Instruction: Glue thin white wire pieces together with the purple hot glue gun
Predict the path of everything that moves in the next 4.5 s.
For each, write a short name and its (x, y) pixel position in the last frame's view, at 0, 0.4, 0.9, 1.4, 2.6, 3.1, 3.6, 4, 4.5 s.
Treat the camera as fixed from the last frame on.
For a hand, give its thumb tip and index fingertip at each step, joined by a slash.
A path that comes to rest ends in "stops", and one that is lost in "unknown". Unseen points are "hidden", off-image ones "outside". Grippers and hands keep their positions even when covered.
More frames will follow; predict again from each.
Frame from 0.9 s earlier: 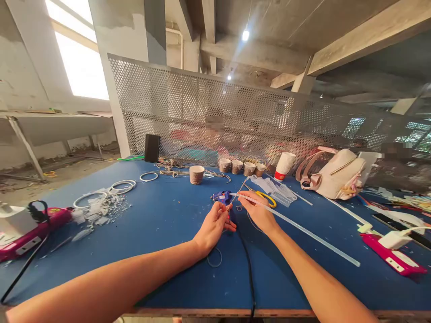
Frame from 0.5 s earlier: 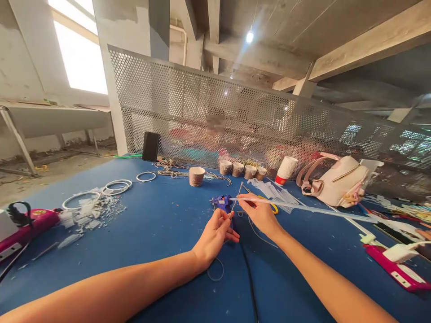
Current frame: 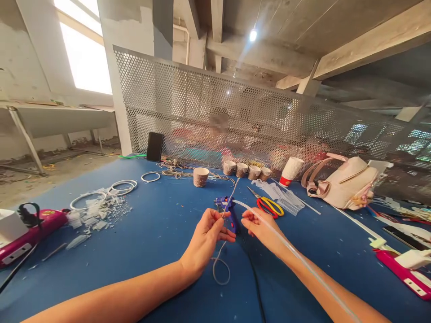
thin white wire piece: (223, 218) (215, 221) (213, 224) (215, 224) (204, 211) (196, 294) (191, 272) (195, 267) (202, 264)
left hand: (226, 214)/(220, 221) (220, 215)/(215, 221) (214, 220)/(209, 225) (214, 220)/(208, 230) (178, 238)/(173, 246) (192, 311)/(184, 317) (165, 286)/(162, 300) (167, 277)/(171, 292) (198, 241)/(203, 227)
right hand: (240, 220)/(243, 218) (215, 227)/(215, 227) (216, 230)/(216, 232) (218, 231)/(220, 236) (187, 255)/(183, 258) (186, 260)/(189, 262) (189, 254)/(189, 258) (197, 250)/(196, 251) (199, 260)/(200, 260)

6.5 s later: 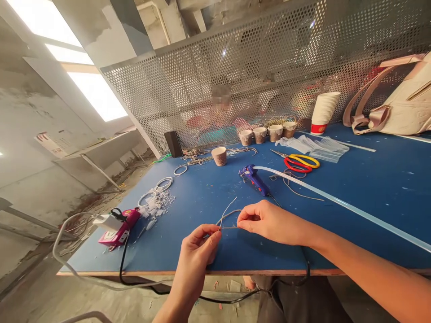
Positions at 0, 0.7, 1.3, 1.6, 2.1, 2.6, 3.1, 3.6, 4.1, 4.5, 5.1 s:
purple hot glue gun: (252, 176) (252, 176) (252, 176) (251, 175) (250, 172) (250, 172) (253, 173) (257, 183) (255, 189) stops
thin white wire piece: (227, 226) (225, 228) (220, 209) (219, 200) (233, 193) (234, 194) (239, 195) (232, 192) stops
left hand: (220, 231)/(220, 233) (221, 233)/(222, 235) (215, 210)/(216, 213) (219, 193)/(218, 196) (230, 189)/(227, 192) (230, 190)/(227, 194) (235, 191)/(233, 199) (226, 186)/(223, 193) stops
right hand: (240, 225)/(241, 234) (236, 226)/(238, 236) (269, 184)/(269, 184) (256, 181)/(263, 190) (241, 194)/(244, 200) (255, 187)/(262, 193) (253, 182)/(250, 177) (254, 193)/(259, 199) (250, 196)/(257, 209) stops

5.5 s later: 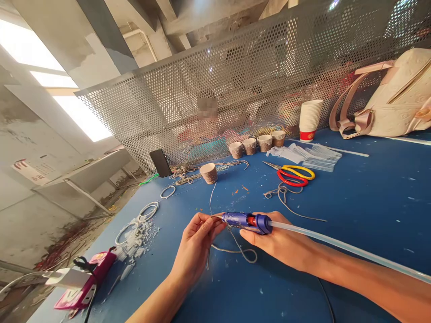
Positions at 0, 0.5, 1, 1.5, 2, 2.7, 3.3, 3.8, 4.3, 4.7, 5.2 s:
purple hot glue gun: (248, 223) (248, 223) (248, 222) (248, 222) (248, 223) (247, 195) (256, 196) (254, 201) stops
thin white wire piece: (224, 224) (224, 224) (223, 224) (223, 224) (222, 224) (219, 227) (219, 233) (224, 238) (223, 223) (223, 229) (224, 237)
left hand: (216, 217)/(213, 225) (216, 217)/(212, 225) (213, 216)/(211, 224) (210, 217)/(210, 223) (209, 217)/(209, 224) (208, 217)/(208, 222) (211, 221)/(211, 225) (218, 226)/(218, 231) (218, 229)/(217, 232) (222, 231)/(224, 240) (213, 247)/(221, 247)
right hand: (245, 229)/(255, 245) (245, 229)/(254, 245) (245, 228)/(256, 244) (246, 228)/(248, 243) (244, 230)/(245, 243) (241, 199)/(243, 204) (263, 211)/(270, 209) (250, 219)/(247, 212) (228, 226)/(226, 229) (232, 231)/(229, 242) (226, 225)/(226, 230)

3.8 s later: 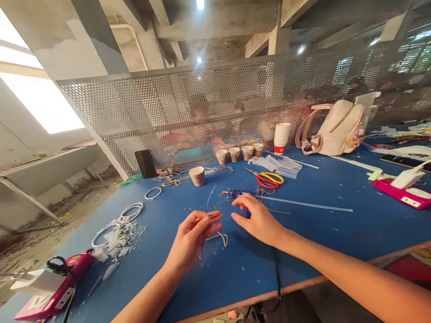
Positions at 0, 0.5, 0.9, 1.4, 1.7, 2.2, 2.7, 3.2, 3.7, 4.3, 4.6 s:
thin white wire piece: (215, 227) (213, 217) (214, 221) (213, 228) (204, 227) (205, 237) (204, 234) (211, 242) (204, 237) (205, 242) (203, 238)
left hand: (211, 217)/(210, 222) (211, 219)/(209, 223) (213, 223)/(214, 230) (205, 236)/(211, 237) (192, 235)/(194, 244) (193, 249)/(202, 253) (194, 239)/(196, 251) (195, 252)/(208, 254) (196, 241)/(200, 250) (191, 247)/(198, 250) (194, 244)/(196, 254)
right hand: (235, 214)/(233, 208) (218, 220)/(216, 222) (222, 222)/(218, 231) (216, 219)/(215, 224) (207, 240)/(206, 243) (209, 231)/(206, 236) (208, 246)/(207, 245) (215, 237)/(212, 241) (209, 249)/(209, 252) (211, 245)/(211, 246) (208, 252)/(209, 255)

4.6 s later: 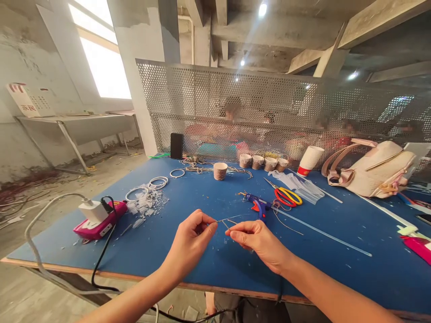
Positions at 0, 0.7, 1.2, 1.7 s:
right hand: (228, 234)/(224, 238) (232, 238)/(224, 241) (232, 239)/(223, 242) (233, 242)/(233, 255)

